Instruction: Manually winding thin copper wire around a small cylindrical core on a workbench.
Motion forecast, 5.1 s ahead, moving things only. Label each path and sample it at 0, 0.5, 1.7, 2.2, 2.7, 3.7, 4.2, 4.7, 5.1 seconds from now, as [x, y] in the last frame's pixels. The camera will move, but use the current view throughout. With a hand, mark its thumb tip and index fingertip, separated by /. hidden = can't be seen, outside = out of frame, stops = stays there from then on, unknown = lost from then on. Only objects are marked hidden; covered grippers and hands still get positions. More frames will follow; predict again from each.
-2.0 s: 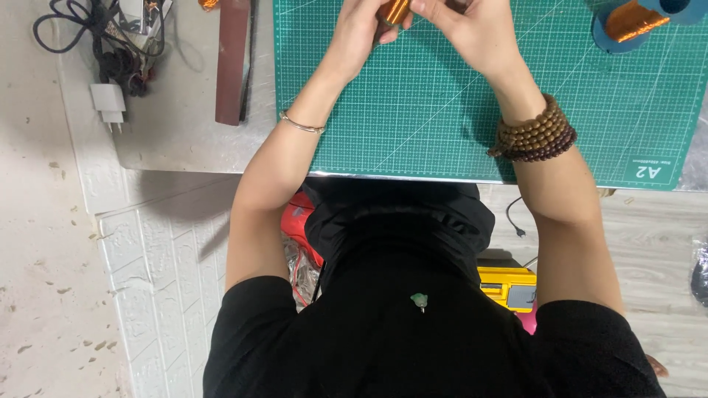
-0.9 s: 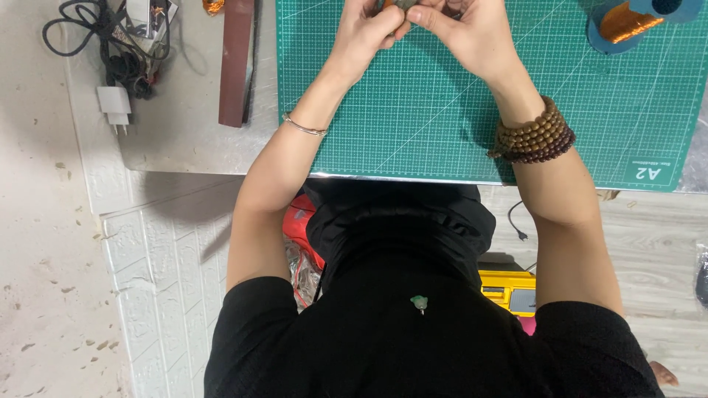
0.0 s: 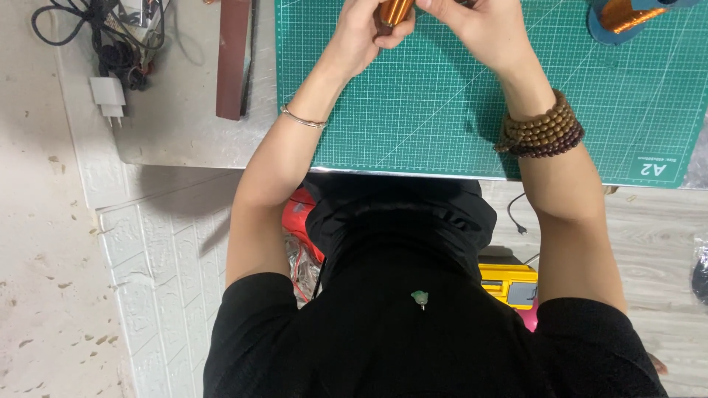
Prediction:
small cylindrical core wound with copper wire: [395, 11] outside outside outside [404, 4] outside [406, 6] [405, 5] outside
left hand: outside/[407, 16] outside outside outside outside/[419, 3] outside outside outside [413, 5]/[402, 9]

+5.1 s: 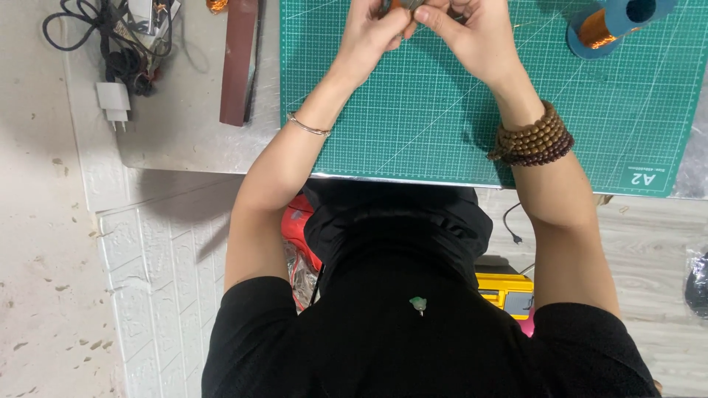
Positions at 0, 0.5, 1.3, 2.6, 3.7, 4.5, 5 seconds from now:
left hand: [413, 19]/[403, 22] [412, 11]/[412, 17] [409, 25]/[403, 27] outside/[411, 20] [407, 22]/outside [417, 22]/[411, 16] [420, 5]/outside
right hand: [418, 12]/[418, 13] [419, 13]/[418, 17] [415, 15]/[420, 24] [427, 7]/[429, 9] [412, 16]/[417, 28] [417, 16]/[423, 28] [428, 6]/[428, 11]

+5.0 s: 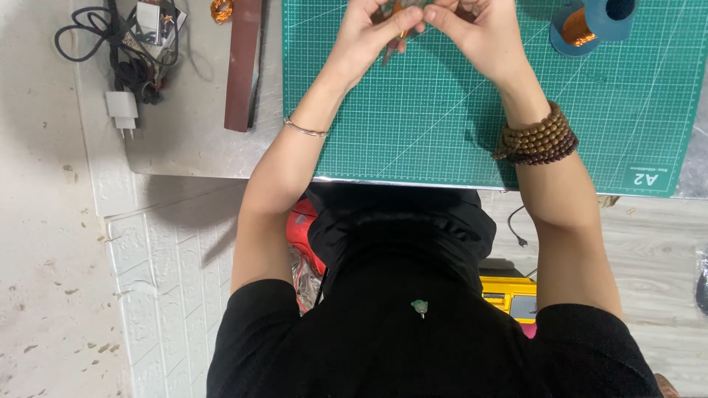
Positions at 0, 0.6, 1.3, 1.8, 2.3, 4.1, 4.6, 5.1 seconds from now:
small cylindrical core wound with copper wire: [403, 15] [403, 24] [403, 12] [404, 20] [407, 10] [401, 31] [403, 29] [404, 25]
left hand: [418, 12]/[423, 7] [409, 5]/[410, 25] [413, 27]/[405, 33] [406, 17]/[406, 31] [409, 25]/[403, 33] [405, 6]/[416, 24] [401, 6]/[412, 24] [409, 2]/[409, 34]
right hand: [425, 12]/[426, 17] [422, 16]/[423, 17] [414, 19]/[417, 31] stops

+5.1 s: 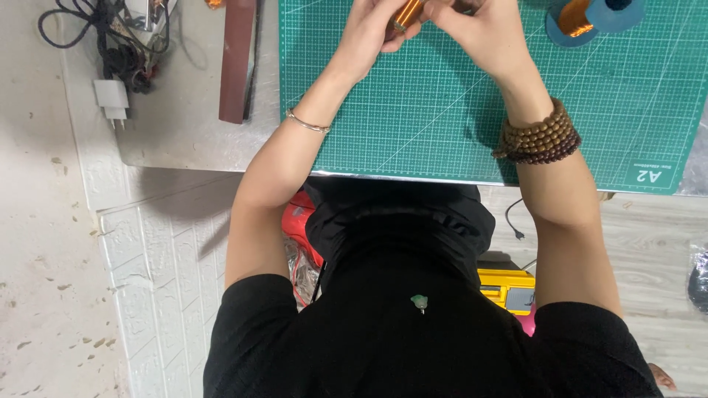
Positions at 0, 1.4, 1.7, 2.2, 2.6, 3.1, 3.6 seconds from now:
left hand: outside/[413, 23] [411, 1]/[396, 26] outside/[408, 26] outside outside/[413, 22] [409, 8]/[402, 16] [407, 22]/[419, 13]

